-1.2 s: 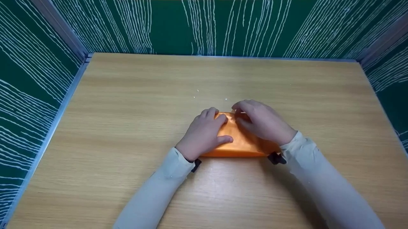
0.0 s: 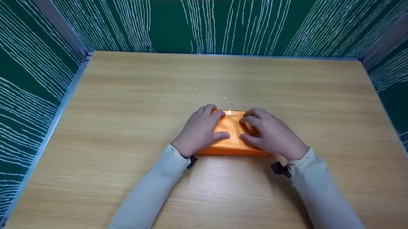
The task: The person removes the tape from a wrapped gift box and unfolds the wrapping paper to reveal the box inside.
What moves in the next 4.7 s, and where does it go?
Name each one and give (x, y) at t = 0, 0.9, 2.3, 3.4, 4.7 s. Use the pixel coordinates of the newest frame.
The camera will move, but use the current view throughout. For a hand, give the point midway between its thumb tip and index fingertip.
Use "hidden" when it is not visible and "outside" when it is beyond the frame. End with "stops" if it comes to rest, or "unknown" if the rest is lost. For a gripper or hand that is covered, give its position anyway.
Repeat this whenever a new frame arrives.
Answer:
orange wrapping paper with pale yellow inside: (234, 133) (235, 129) (236, 136) (231, 143) (231, 151)
left hand: (236, 124) (236, 120) (231, 123) (216, 162) (215, 105)
right hand: (248, 130) (248, 131) (265, 121) (257, 136) (266, 115)

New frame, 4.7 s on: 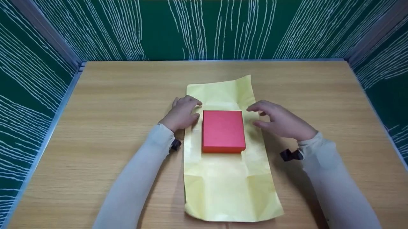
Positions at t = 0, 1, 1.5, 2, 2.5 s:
left hand: (209, 110) (209, 162) (207, 151) (203, 116) (209, 145)
right hand: (258, 117) (258, 145) (260, 160) (253, 116) (255, 132)

